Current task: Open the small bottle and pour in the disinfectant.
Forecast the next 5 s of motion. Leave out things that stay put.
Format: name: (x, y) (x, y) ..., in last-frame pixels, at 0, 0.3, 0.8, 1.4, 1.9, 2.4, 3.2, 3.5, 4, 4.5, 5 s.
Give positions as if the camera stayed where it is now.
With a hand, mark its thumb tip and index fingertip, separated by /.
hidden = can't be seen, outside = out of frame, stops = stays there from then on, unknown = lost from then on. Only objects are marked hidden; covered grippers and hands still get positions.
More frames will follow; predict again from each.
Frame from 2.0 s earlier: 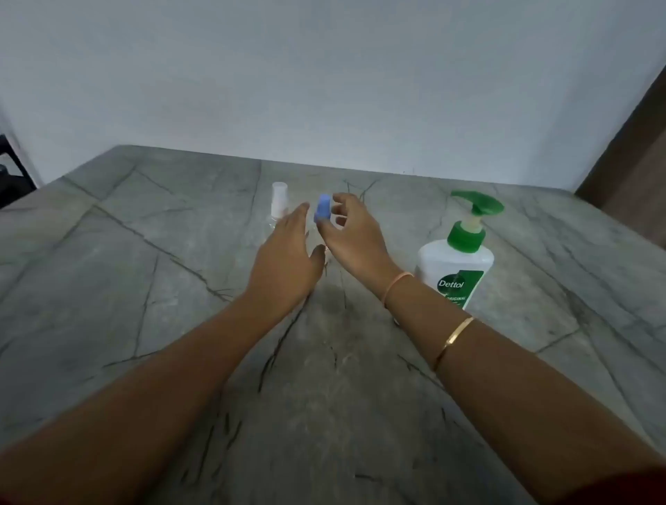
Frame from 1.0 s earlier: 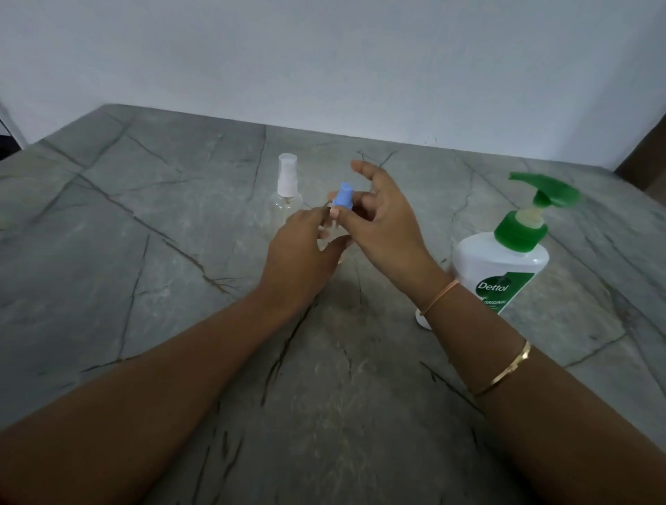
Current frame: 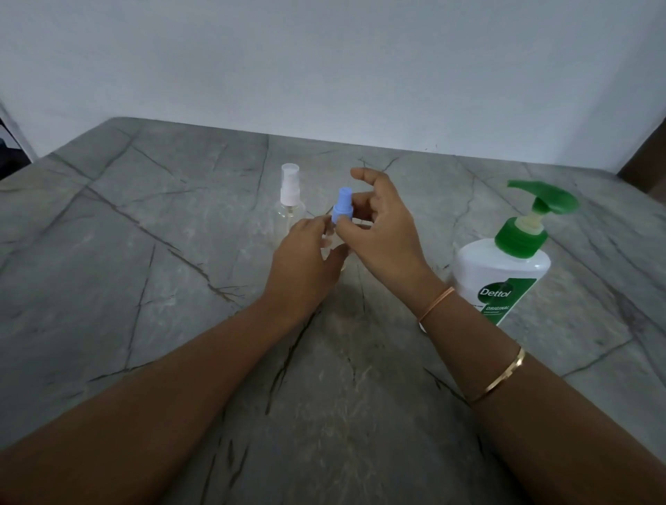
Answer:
small clear plastic bottle with red sticker: (333, 242) (333, 241) (333, 242) (339, 235) (339, 238) (343, 250) (383, 251) (414, 241) (459, 214) (462, 236) (464, 231)
blue spray cap with dip tube: (343, 205) (343, 203) (343, 204) (361, 182) (406, 267) (445, 359) (450, 365) stops
left hand: (346, 239)/(337, 212) (349, 239)/(337, 210) (346, 239)/(336, 212) (346, 241)/(334, 216) (350, 242)/(337, 216) (356, 256)/(342, 229) (400, 260)/(391, 215) (428, 255)/(427, 200) (480, 229)/(481, 184) (501, 276)/(483, 223) (517, 278)/(487, 211)
right hand: (331, 214)/(350, 170) (332, 213)/(351, 183) (328, 212)/(353, 184) (354, 193)/(362, 145) (395, 272)/(397, 262) (425, 340)/(440, 330) (611, 252)/(575, 263) (622, 120)/(563, 180) (517, 124)/(508, 170) (506, 124)/(511, 181) (474, 132)/(503, 180)

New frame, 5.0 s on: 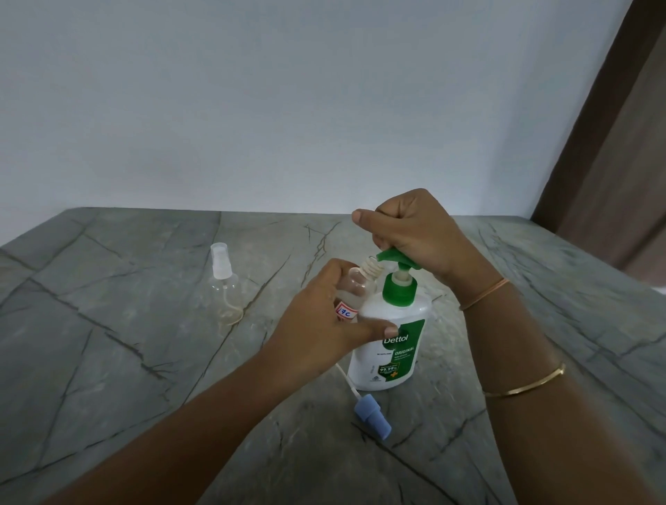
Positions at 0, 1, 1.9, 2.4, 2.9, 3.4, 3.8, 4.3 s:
small clear plastic bottle with red sticker: (352, 291) (343, 290) (342, 285) (343, 283) (334, 279) (336, 277) (341, 285) (340, 282)
left hand: (402, 325)/(374, 270) (360, 302)/(355, 267) (357, 303)/(353, 257) (357, 302)/(343, 255) (346, 294)/(337, 261) (349, 295)/(339, 259) (350, 303)/(345, 268) (352, 301)/(345, 264)
right hand: (354, 210)/(382, 245) (358, 242)/(354, 252) (363, 239)/(353, 249) (368, 204)/(353, 233) (357, 224)/(349, 247) (367, 210)/(358, 242) (368, 234)/(360, 247) (374, 223)/(365, 237)

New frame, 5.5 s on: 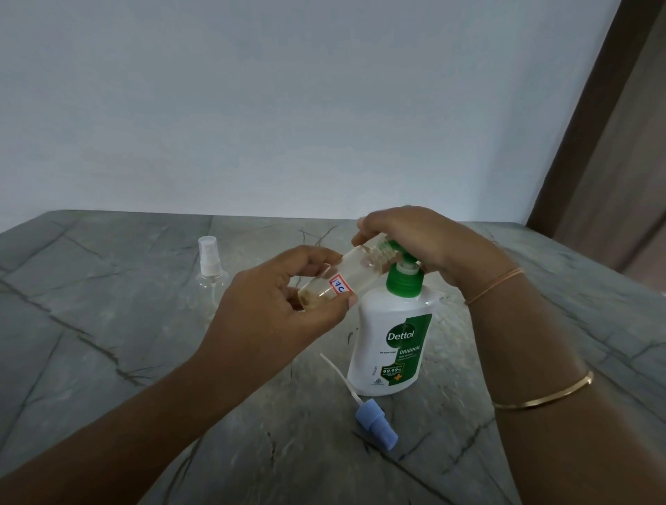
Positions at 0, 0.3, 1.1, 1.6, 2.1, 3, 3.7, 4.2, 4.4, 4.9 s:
left hand: (358, 296)/(349, 260) (360, 295)/(347, 256) (360, 298)/(347, 254) (360, 300)/(344, 256) (371, 300)/(348, 259) (365, 302)/(346, 257) (368, 296)/(346, 257) (350, 296)/(343, 259) stops
right hand: (357, 223)/(349, 243) (363, 211)/(351, 231) (369, 221)/(354, 232) (368, 237)/(353, 247) (364, 219)/(358, 238) (369, 219)/(357, 234) (369, 219)/(353, 231) (364, 239)/(356, 255) (367, 222)/(347, 235) (366, 236)/(369, 248)

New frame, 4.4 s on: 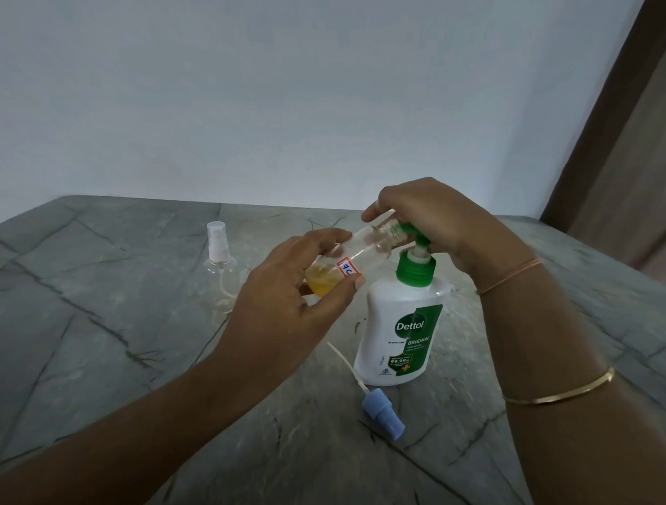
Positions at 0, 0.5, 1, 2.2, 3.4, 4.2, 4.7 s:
left hand: (359, 277)/(351, 236) (362, 278)/(354, 235) (361, 277)/(352, 235) (372, 284)/(359, 244) (363, 285)/(357, 239) stops
right hand: (378, 209)/(358, 222) (377, 224)/(380, 235) (382, 201)/(365, 214) (381, 226)/(370, 241) (375, 227)/(364, 238) (384, 215)/(368, 230) (379, 195)/(362, 215)

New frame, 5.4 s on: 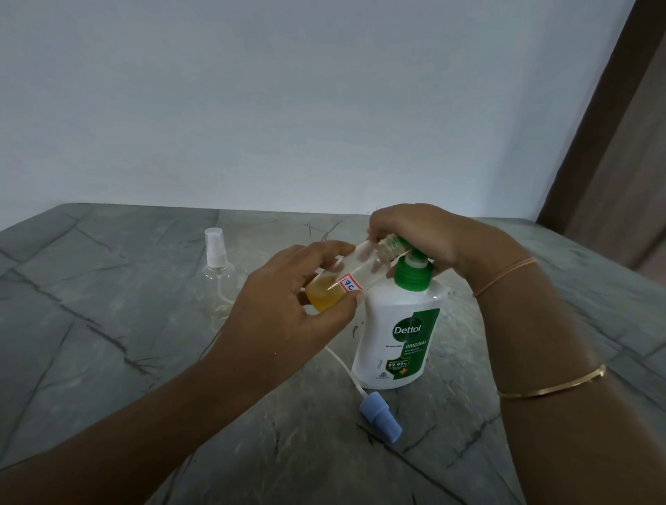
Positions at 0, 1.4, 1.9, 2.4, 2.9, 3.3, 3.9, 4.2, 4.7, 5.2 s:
left hand: (360, 294)/(354, 247) (367, 290)/(354, 246) (368, 296)/(357, 252) (371, 288)/(354, 245) (363, 296)/(356, 249) (362, 287)/(352, 242) (368, 294)/(357, 247) (369, 288)/(351, 241) (368, 297)/(362, 254) (375, 289)/(353, 244)
right hand: (363, 233)/(362, 246) (374, 204)/(355, 219) (369, 235)/(358, 244) (376, 202)/(357, 220) (372, 225)/(364, 241) (372, 200)/(361, 215) (363, 223)/(358, 244) (370, 202)/(358, 217) (359, 231)/(355, 245) (368, 202)/(357, 220)

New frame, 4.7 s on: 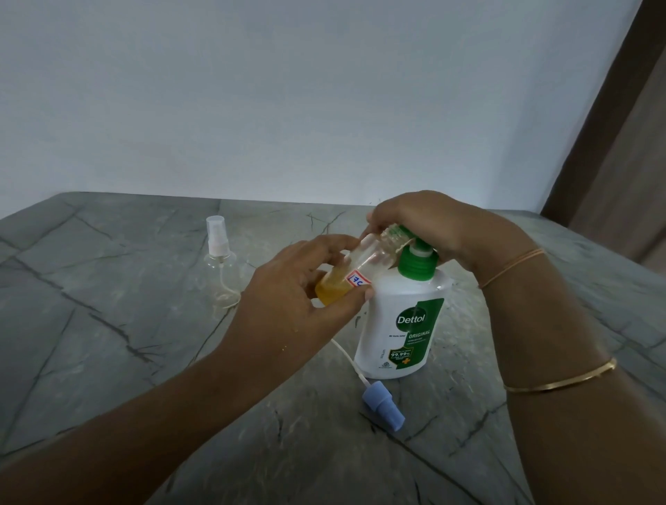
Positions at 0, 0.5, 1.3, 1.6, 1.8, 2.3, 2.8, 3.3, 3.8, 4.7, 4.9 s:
left hand: (374, 285)/(367, 241) (380, 277)/(358, 231) (375, 279)/(361, 232) (371, 279)/(361, 232) (377, 285)/(364, 238) (380, 274)/(357, 228) (374, 284)/(366, 238) (369, 276)/(356, 229) (375, 286)/(365, 238) (372, 285)/(365, 238) (370, 280)/(363, 231)
right hand: (363, 219)/(359, 234) (373, 189)/(361, 208) (380, 189)/(366, 208) (384, 199)/(373, 212) (375, 218)/(368, 227) (376, 186)/(357, 206) (364, 215)/(363, 234) (379, 189)/(362, 206) (381, 219)/(373, 226) (377, 211)/(374, 223) (376, 195)/(362, 213)

